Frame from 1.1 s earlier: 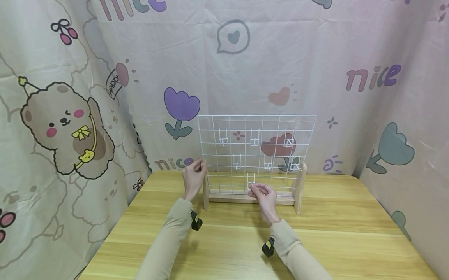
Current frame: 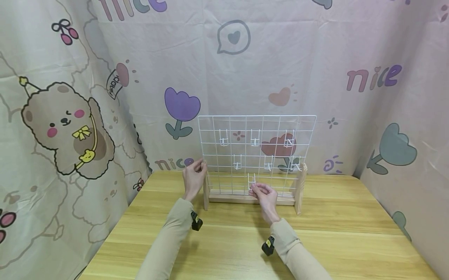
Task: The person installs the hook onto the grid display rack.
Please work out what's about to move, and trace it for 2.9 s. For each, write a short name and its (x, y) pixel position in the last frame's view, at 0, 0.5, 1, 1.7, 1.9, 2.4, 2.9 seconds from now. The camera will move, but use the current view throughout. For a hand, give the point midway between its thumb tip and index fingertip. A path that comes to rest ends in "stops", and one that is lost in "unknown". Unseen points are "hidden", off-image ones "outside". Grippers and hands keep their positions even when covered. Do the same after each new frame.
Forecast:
right hand: (248, 185) (248, 184) (249, 185) (249, 188) (248, 188) (249, 190) (256, 195)

